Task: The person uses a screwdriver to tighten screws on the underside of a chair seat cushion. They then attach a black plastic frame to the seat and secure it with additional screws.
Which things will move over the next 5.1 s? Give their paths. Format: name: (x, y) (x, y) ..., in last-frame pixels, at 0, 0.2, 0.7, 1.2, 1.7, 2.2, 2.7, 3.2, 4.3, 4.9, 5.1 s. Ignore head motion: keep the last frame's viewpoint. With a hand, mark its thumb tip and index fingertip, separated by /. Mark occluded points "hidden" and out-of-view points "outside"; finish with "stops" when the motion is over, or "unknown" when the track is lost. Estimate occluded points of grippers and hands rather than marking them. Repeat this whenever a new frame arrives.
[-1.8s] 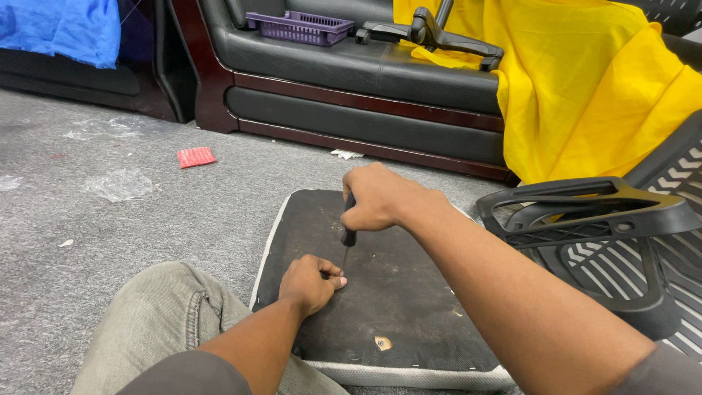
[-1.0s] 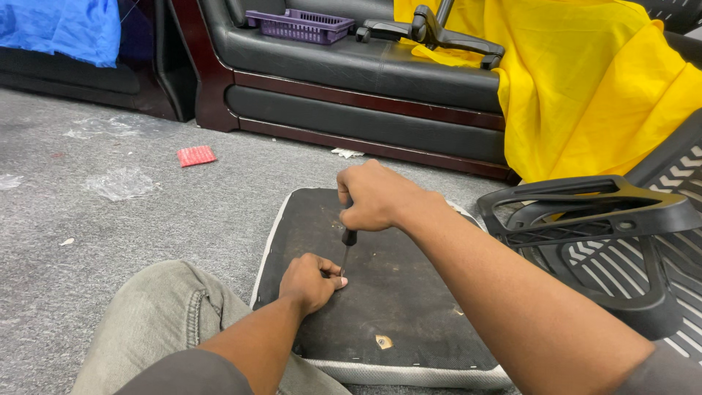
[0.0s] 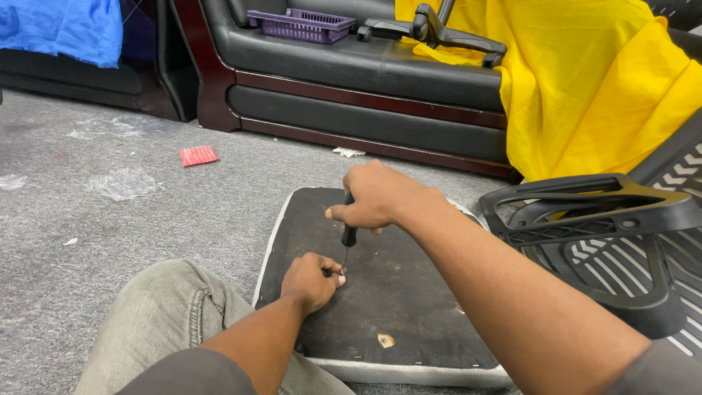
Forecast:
right hand: (337, 216)/(363, 213) (353, 218)/(356, 203) (353, 219)/(355, 204) (344, 215)/(370, 215) (344, 214)/(366, 212) (350, 218)/(363, 214) (353, 220)/(374, 226) (362, 213)/(375, 222) (350, 218)/(366, 217) (346, 221)/(354, 210) (341, 217)/(360, 215)

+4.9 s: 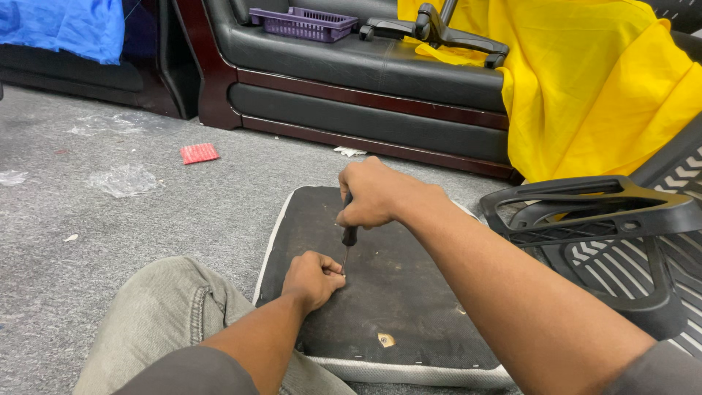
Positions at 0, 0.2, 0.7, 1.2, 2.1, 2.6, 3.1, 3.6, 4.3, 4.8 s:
right hand: (349, 221)/(357, 211) (343, 217)/(362, 215) (351, 218)/(359, 211) (363, 217)/(366, 206) (362, 219)/(364, 209) (365, 218)/(367, 210) (360, 223)/(365, 209) (350, 220)/(363, 216) stops

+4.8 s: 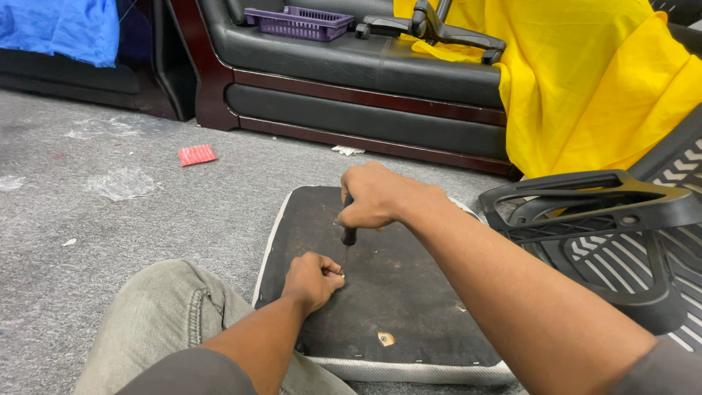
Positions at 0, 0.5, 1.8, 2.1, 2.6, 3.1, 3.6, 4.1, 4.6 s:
right hand: (349, 221)/(357, 211) (354, 214)/(369, 223) (349, 210)/(368, 201) (335, 204)/(370, 215) (347, 217)/(368, 212) (352, 218)/(369, 218) (341, 213)/(363, 214) (332, 210)/(362, 219) (340, 217)/(359, 197)

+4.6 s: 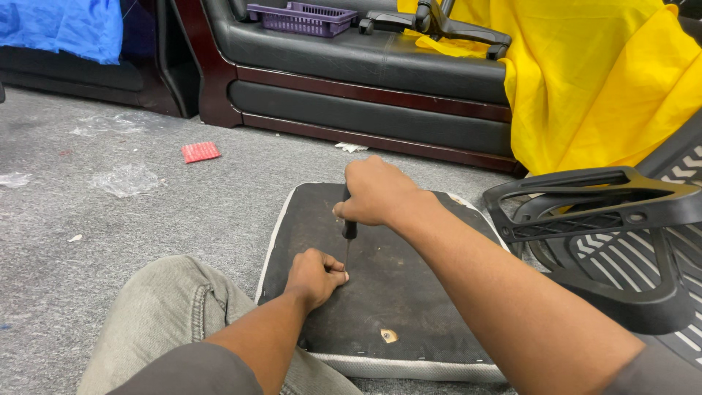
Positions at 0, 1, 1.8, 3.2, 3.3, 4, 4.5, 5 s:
right hand: (343, 214)/(362, 194) (352, 213)/(354, 202) (355, 211)/(366, 207) (348, 219)/(376, 222) (344, 216)/(369, 220) stops

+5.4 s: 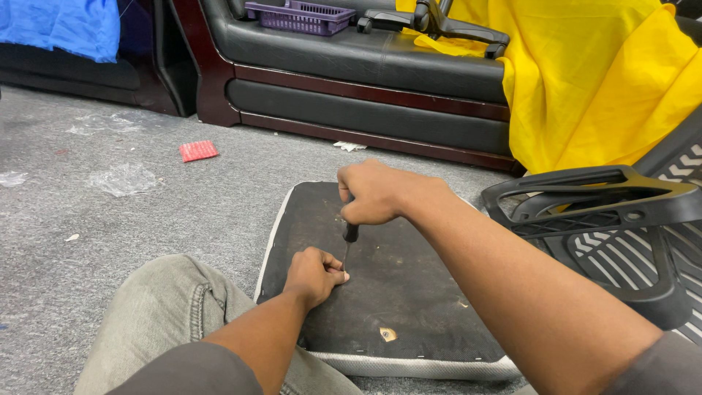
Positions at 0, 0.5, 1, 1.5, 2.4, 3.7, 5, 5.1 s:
right hand: (354, 214)/(354, 202) (340, 207)/(369, 206) (350, 216)/(346, 198) (341, 216)/(347, 194) (345, 212)/(353, 191) (339, 212)/(344, 193) (339, 209)/(345, 184) (335, 209)/(348, 183)

